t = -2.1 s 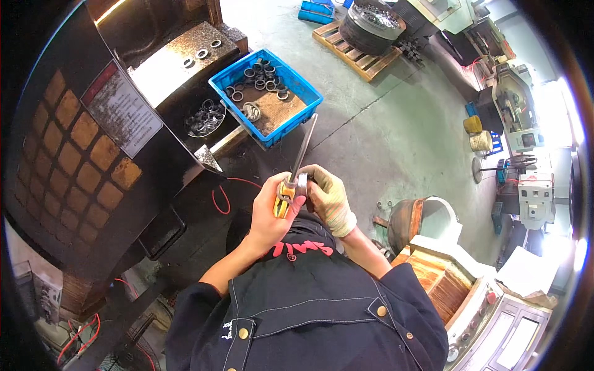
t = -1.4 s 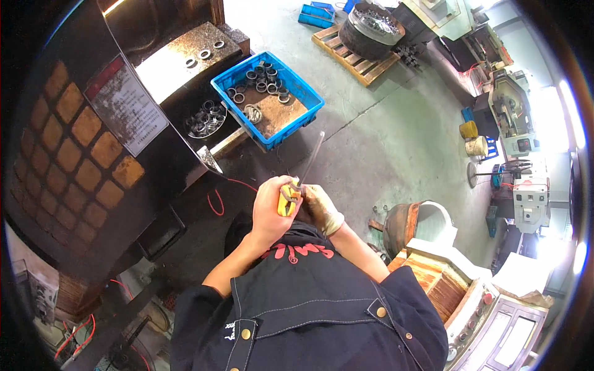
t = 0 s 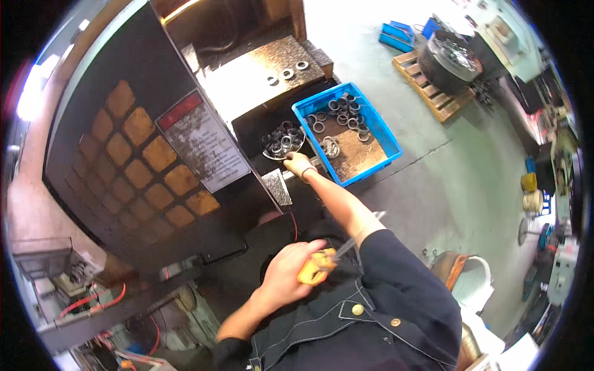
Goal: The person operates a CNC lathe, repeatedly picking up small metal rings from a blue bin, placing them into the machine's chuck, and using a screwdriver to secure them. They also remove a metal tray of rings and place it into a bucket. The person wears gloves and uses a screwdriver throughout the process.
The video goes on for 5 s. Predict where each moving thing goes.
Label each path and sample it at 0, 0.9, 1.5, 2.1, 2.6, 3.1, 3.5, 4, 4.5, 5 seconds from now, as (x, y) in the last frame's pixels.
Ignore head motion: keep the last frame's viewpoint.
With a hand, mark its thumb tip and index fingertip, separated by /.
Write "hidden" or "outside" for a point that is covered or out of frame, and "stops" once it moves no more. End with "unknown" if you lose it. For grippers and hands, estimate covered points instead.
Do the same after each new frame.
yellow air blow gun with long nozzle: (322, 263) (276, 256) (219, 273) (215, 277) (217, 270) (215, 269) (225, 254) hidden hidden hidden
round metal bowl: (283, 142) (286, 143) (284, 144) (273, 145) (278, 143) (279, 144) (364, 150) (458, 207) (483, 237) (471, 275)
batch of machined metal rings: (282, 140) (285, 143) (286, 145) (274, 149) (278, 147) (273, 151) (339, 152) (419, 197) (451, 231) (444, 278)
left hand: (323, 272)/(324, 245) (293, 263)/(279, 240) (230, 265)/(213, 261) (223, 270)/(207, 272) (225, 264)/(205, 267) (224, 262)/(212, 266) (223, 257)/(216, 255) (340, 195)/(336, 188) (376, 186)/(371, 184) (451, 166)/(447, 166)
right hand: (286, 162)/(287, 157) (295, 150)/(297, 151) (302, 166)/(299, 161) (288, 157)/(293, 159) (292, 160)/(294, 161) (299, 160)/(298, 150) (364, 178)/(361, 164) (433, 224)/(435, 217) (459, 247)/(458, 245) (450, 281)/(449, 280)

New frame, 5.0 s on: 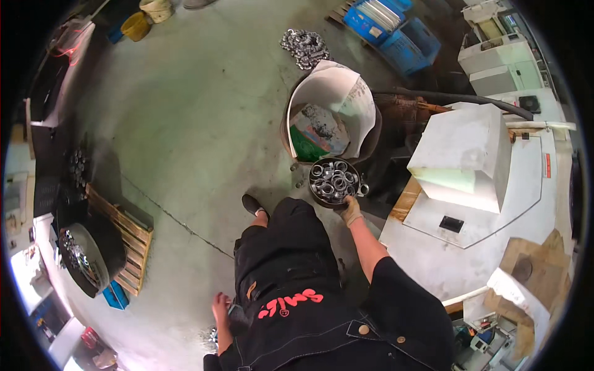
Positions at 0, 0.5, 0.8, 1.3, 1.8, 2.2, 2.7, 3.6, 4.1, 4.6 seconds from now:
round metal bowl: (334, 183) (346, 171) (353, 170) (361, 172) (355, 148) (347, 147) (353, 144) (356, 149) (319, 179) (259, 237)
batch of machined metal rings: (334, 181) (343, 177) (351, 181) (359, 186) (358, 168) (349, 168) (315, 129) stops
left hand: (222, 295)/(223, 292) (217, 267)/(215, 265) (256, 209)/(255, 206) (309, 181)/(306, 177) (363, 158)/(359, 151) (350, 147)/(345, 149) (344, 145)/(342, 151) (306, 194)/(298, 191) (290, 294)/(293, 284) (277, 299)/(275, 295)
right hand: (344, 198)/(342, 196) (357, 176)/(366, 178) (365, 173)/(371, 178) (370, 180)/(369, 185) (373, 167)/(370, 176) (364, 148)/(364, 150) (357, 135)/(357, 139) (353, 139)/(358, 141) (322, 173)/(327, 164) (246, 246)/(252, 231)

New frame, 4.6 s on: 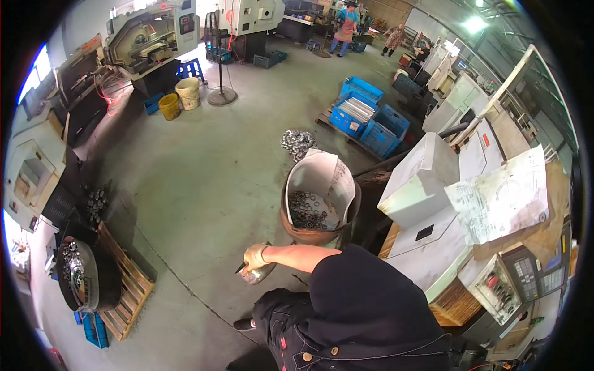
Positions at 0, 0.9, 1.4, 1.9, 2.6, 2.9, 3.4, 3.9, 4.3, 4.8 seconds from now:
round metal bowl: (257, 269) outside outside outside outside stops
left hand: (272, 343)/(270, 342) outside (371, 360)/(371, 360) outside outside outside outside outside outside outside
right hand: (245, 274)/(251, 266) outside outside outside outside outside outside outside outside outside

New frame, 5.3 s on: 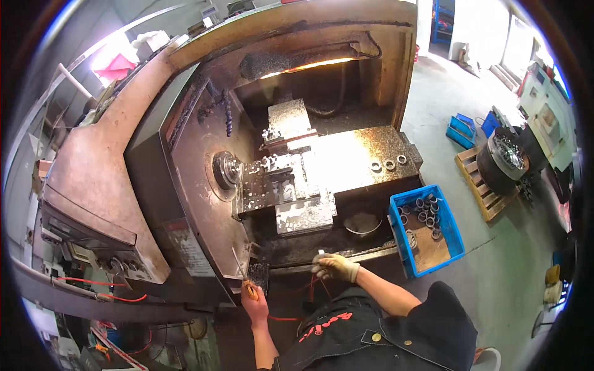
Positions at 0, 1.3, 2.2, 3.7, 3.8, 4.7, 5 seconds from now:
yellow air blow gun with long nozzle: (250, 288) (234, 217) (236, 219) (243, 237) (244, 237) (243, 216) (237, 211)
small metal ring: (320, 255) (247, 156) (249, 164) (242, 159) (242, 159) (252, 174) (246, 172)
small metal ring: (236, 171) (236, 171) (237, 167) (235, 165) (235, 166) (249, 178) (242, 177)
left hand: (259, 287)/(253, 282) (243, 231)/(238, 236) (246, 235)/(240, 237) (255, 253)/(250, 252) (255, 253)/(250, 252) (251, 233)/(244, 235) (243, 228)/(238, 231)
right hand: (321, 259)/(316, 261) (237, 170)/(244, 162) (239, 170)/(245, 163) (236, 169)/(240, 162) (237, 169)/(240, 162) (248, 173)/(249, 172) (242, 171)/(240, 168)

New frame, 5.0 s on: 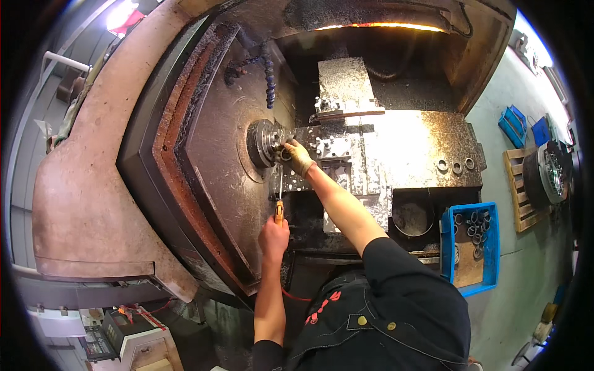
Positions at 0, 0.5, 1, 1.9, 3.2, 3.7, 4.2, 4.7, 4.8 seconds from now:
yellow air blow gun with long nozzle: (279, 210) (273, 181) (275, 174) (276, 170) (274, 172) (276, 170) (276, 175) (276, 181) (276, 180)
left hand: (284, 219)/(277, 220) (272, 192)/(268, 194) (271, 187)/(266, 190) (271, 185)/(266, 185) (269, 186)/(266, 188) (272, 185)/(268, 186) (277, 188)/(271, 190) (280, 193)/(273, 197) (280, 191)/(272, 195)
right hand: (284, 141)/(281, 137) (285, 145)/(285, 149) (285, 143)/(284, 144) stops

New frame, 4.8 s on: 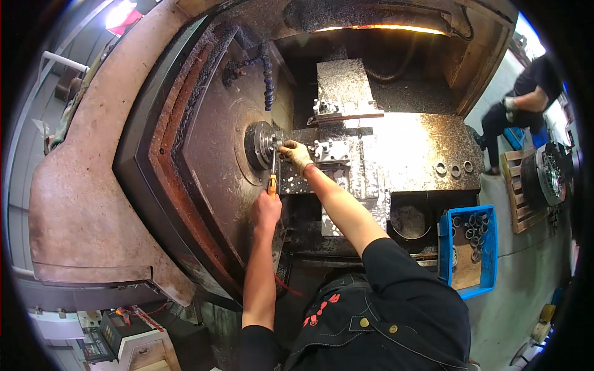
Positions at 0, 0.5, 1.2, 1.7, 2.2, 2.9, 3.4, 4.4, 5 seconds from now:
yellow air blow gun with long nozzle: (273, 184) (276, 186) (281, 203) (297, 250) (250, 334) (172, 298) (177, 301) (184, 298) (312, 320)
lathe sliding door with grid window: (158, 213) (158, 213) (158, 213) (158, 213) (158, 213) (158, 213) (158, 213) (174, 302) (304, 359)
small metal ring: (280, 146) (277, 145) (274, 143) (271, 143) (271, 144) (273, 143) (275, 143) (237, 205) hidden
left hand: (277, 195)/(269, 199) (275, 197)/(269, 200) (284, 213)/(278, 215) (302, 255)/(296, 251) (263, 326)/(263, 321) (173, 294)/(163, 289) (177, 302)/(172, 295) (183, 304)/(177, 294) (318, 327)/(323, 316)
right hand: (278, 147)/(278, 145) (278, 146)/(277, 144) (275, 147)/(276, 144) (277, 143)/(278, 138) (281, 141)/(282, 133) (283, 133)/(284, 132) (286, 134)/(288, 133) (260, 309)/(257, 298) (340, 318)/(334, 301)

